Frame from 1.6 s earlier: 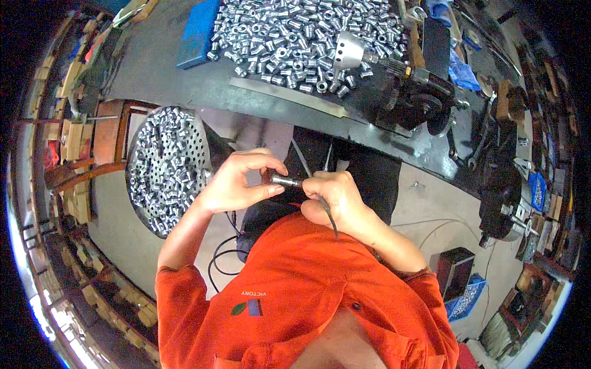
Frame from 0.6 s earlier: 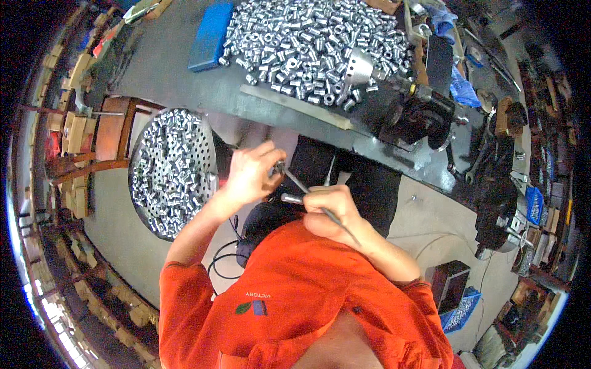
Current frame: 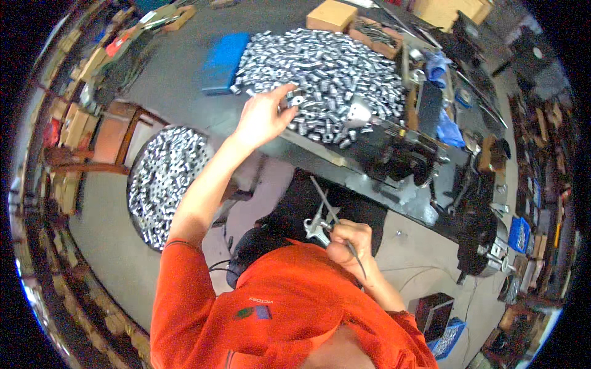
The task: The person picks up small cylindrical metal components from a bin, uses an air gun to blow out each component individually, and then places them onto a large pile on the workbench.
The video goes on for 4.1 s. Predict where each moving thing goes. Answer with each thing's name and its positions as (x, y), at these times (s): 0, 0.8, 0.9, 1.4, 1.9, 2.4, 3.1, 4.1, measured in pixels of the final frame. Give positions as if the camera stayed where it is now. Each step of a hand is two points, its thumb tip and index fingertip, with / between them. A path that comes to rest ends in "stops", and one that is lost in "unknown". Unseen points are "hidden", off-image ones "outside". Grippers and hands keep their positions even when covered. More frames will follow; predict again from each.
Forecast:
thin round metal file: (339, 226) (335, 227) (333, 228) (328, 225) (325, 222) (328, 224) (314, 237) (328, 237)
short steel plug gauge: (328, 230) (324, 228) (319, 226) (307, 218) (309, 216) (316, 221) (292, 232) (312, 241)
small metal cylinder: hidden (192, 174) (206, 171) (290, 212) (301, 209) (287, 199) (272, 199) (280, 152)
left hand: (292, 111)/(292, 94) (198, 175)/(193, 175) (210, 174)/(209, 175) (289, 203)/(294, 209) (303, 213)/(305, 205) (288, 208)/(292, 198) (272, 203)/(273, 190) (283, 156)/(283, 146)
right hand: (335, 240)/(347, 243) (324, 243)/(340, 242) (324, 244)/(339, 243) (317, 239)/(330, 236) (312, 235)/(321, 231) (323, 235)/(334, 240) (303, 252)/(321, 248) (316, 261)/(337, 255)

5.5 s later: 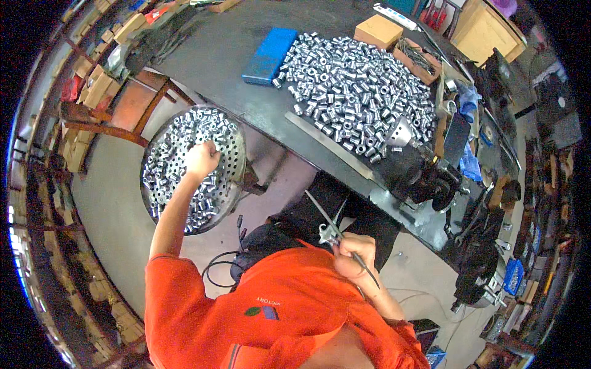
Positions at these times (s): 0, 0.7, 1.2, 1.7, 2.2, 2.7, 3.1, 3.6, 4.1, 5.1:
thin round metal file: (343, 239) (342, 233) (342, 231) (349, 245) (334, 236) (356, 238) (350, 233) (351, 234) (346, 229) (351, 224)
short steel plug gauge: (334, 243) (325, 224) (330, 223) (333, 249) (315, 224) (345, 239) (341, 233) (342, 235) (327, 219) (329, 234)
small metal cylinder: hidden (310, 216) (320, 215) (301, 190) (315, 199) (347, 96) hidden hidden hidden hidden
small metal cylinder: hidden hidden hidden hidden hidden hidden hidden (213, 147) (302, 201) (314, 201)
left hand: (217, 153)/(211, 153) (310, 210)/(313, 213) (320, 223)/(324, 212) (298, 194)/(303, 184) (311, 203)/(318, 191) (352, 108)/(354, 91) (203, 146)/(206, 136) (215, 155)/(212, 147) (298, 209)/(307, 198) (317, 209)/(322, 201)
right hand: (336, 250)/(353, 255) (329, 249)/(342, 246) (331, 243)/(344, 243) (343, 266)/(361, 264) (322, 243)/(335, 243) (351, 251)/(364, 256) (341, 247)/(353, 249) (342, 248)/(354, 251) (332, 241)/(346, 240) (342, 234)/(350, 237)

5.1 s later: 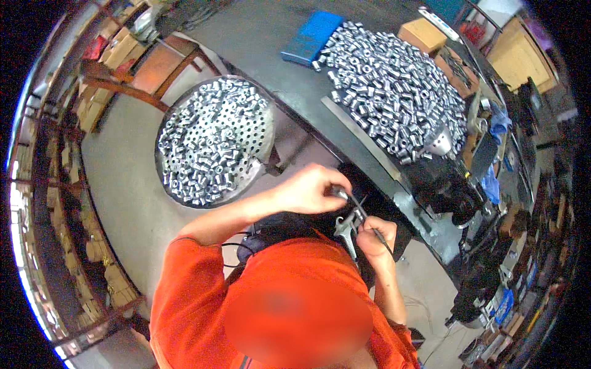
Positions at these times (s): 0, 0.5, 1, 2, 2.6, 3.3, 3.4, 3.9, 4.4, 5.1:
thin round metal file: (370, 222) (363, 237) (391, 239) (381, 229) (379, 234) (354, 227) (351, 225) (353, 226) (359, 246) (354, 236)
short steel plug gauge: (351, 229) (351, 238) (378, 235) (375, 228) (373, 229) (337, 215) (337, 214) (341, 216) (342, 246) (337, 222)
small metal cylinder: (339, 193) (318, 181) (356, 156) hidden hidden hidden hidden hidden hidden hidden
small metal cylinder: hidden hidden hidden hidden (205, 142) (326, 204) (328, 207) (332, 205) (312, 186) (336, 193)
left hand: (341, 202)/(347, 194) (314, 187)/(323, 174) (354, 161)/(359, 150) (200, 154)/(193, 148) (211, 147)/(206, 139) (328, 196)/(328, 204) (332, 206)/(331, 204) (333, 210)/(336, 202) (306, 189)/(317, 179) (330, 195)/(340, 184)
right hand: (359, 231)/(367, 235) (354, 252)/(371, 254) (374, 252)/(389, 258) (374, 237)/(385, 249) (372, 239)/(383, 250) (341, 242)/(352, 239) (338, 238)/(348, 236) (342, 238)/(354, 237) (350, 267)/(369, 262) (341, 244)/(354, 244)

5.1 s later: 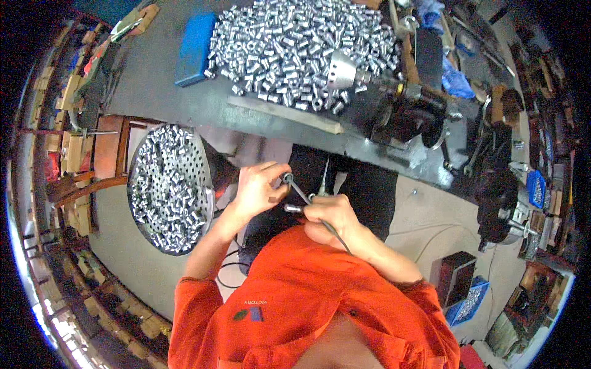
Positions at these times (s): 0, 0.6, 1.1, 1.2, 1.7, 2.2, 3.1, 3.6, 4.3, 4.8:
thin round metal file: (319, 214) (350, 204) (333, 204) (338, 205) (321, 210) (316, 207) (326, 223) (350, 206) (331, 201) (336, 205)
short steel plug gauge: (295, 208) (341, 205) (323, 208) (328, 208) (297, 206) (299, 203) (305, 225) (335, 210) (321, 205) (326, 206)
small metal cylinder: hidden hidden (183, 173) (180, 170) (270, 199) (287, 199) (269, 186) (293, 118) hidden hidden
left hand: (283, 183)/(286, 167) (224, 91)/(221, 76) (189, 176)/(182, 172) (186, 170)/(182, 170) (260, 184)/(280, 200) (287, 206)/(289, 194) (269, 191)/(270, 178) (295, 124)/(294, 107) (177, 188)/(176, 174) (188, 197)/(183, 189)
right hand: (309, 227)/(323, 222) (342, 215)/(360, 222) (330, 218)/(348, 220) (334, 217)/(351, 221) (311, 229)/(324, 221) (308, 224)/(315, 217) (321, 241)/(338, 234) (345, 225)/(363, 225) (330, 213)/(347, 218) (332, 216)/(348, 219)

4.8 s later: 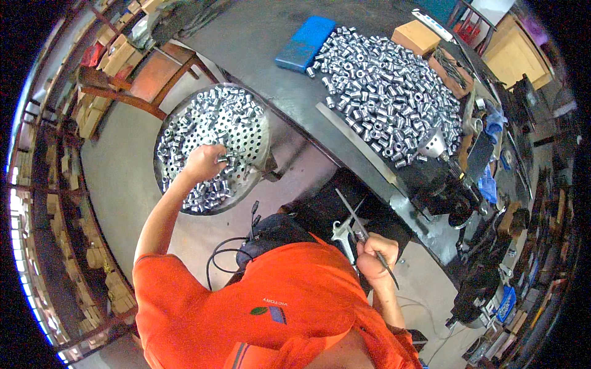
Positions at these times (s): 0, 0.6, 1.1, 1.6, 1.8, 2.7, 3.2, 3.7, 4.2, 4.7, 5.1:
thin round metal file: (368, 239) (356, 240) (359, 235) (366, 252) (355, 240) (374, 237) (371, 240) (357, 244) (354, 238) (355, 232) (366, 239)
short steel plug gauge: (360, 236) (339, 230) (348, 226) (349, 249) (335, 225) (366, 237) (362, 239) (340, 234) (339, 227) (342, 223) (353, 231)
small metal cylinder: (223, 158) (321, 219) (337, 217) (324, 193) (335, 202) hidden hidden hidden hidden hidden hidden
small metal cylinder: hidden hidden hidden hidden hidden hidden (238, 150) (311, 205) (329, 218) (335, 215) (331, 192)
left hand: (224, 164)/(223, 154) (322, 227)/(328, 217) (337, 218)/(339, 211) (322, 198)/(328, 187) (330, 207)/(339, 195) (238, 128)/(244, 115) (231, 155)/(233, 147) (306, 191)/(312, 198) (335, 219)/(332, 215) (338, 216)/(339, 213) (331, 196)/(334, 192)
right hand: (360, 247)/(373, 255) (342, 255)/(353, 252) (347, 246)/(360, 246) (357, 267)/(373, 265) (343, 249)/(358, 247) (367, 244)/(380, 256) (362, 248)/(376, 257) (344, 256)/(359, 254) (341, 251)/(349, 247) (342, 243)/(350, 242) (353, 249)/(364, 252)

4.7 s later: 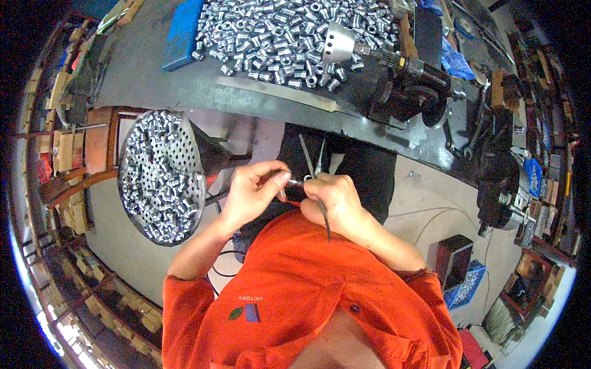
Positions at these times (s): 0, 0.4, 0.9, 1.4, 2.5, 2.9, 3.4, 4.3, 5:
thin round metal file: (317, 185) (336, 186) (338, 189) (329, 203) (332, 201) (336, 194) (329, 191) (327, 197) (348, 192)
short steel plug gauge: (297, 184) (317, 184) (327, 182) (315, 200) (318, 199) (320, 190) (317, 185) (304, 197) (335, 194)
silver air blow gun: (318, 171) (318, 171) (318, 171) (307, 196) (308, 198) (311, 190) stops
small metal cylinder: (284, 180) (267, 159) (287, 145) (301, 137) (306, 128) (296, 171) (305, 174) (283, 165) hidden
left hand: (287, 180)/(289, 175) (269, 164)/(271, 157) (289, 136)/(292, 142) (305, 128)/(306, 134) (313, 122)/(312, 120) (296, 168)/(301, 163) (308, 176)/(308, 169) (284, 172)/(285, 158) (304, 7)/outside
right hand: (308, 204)/(316, 199) (327, 202)/(341, 201) (329, 197)/(334, 195) (323, 213)/(327, 211) (327, 213)/(334, 212) (327, 208)/(335, 207) (325, 201)/(329, 202) (318, 213)/(335, 213) (341, 202)/(355, 212)

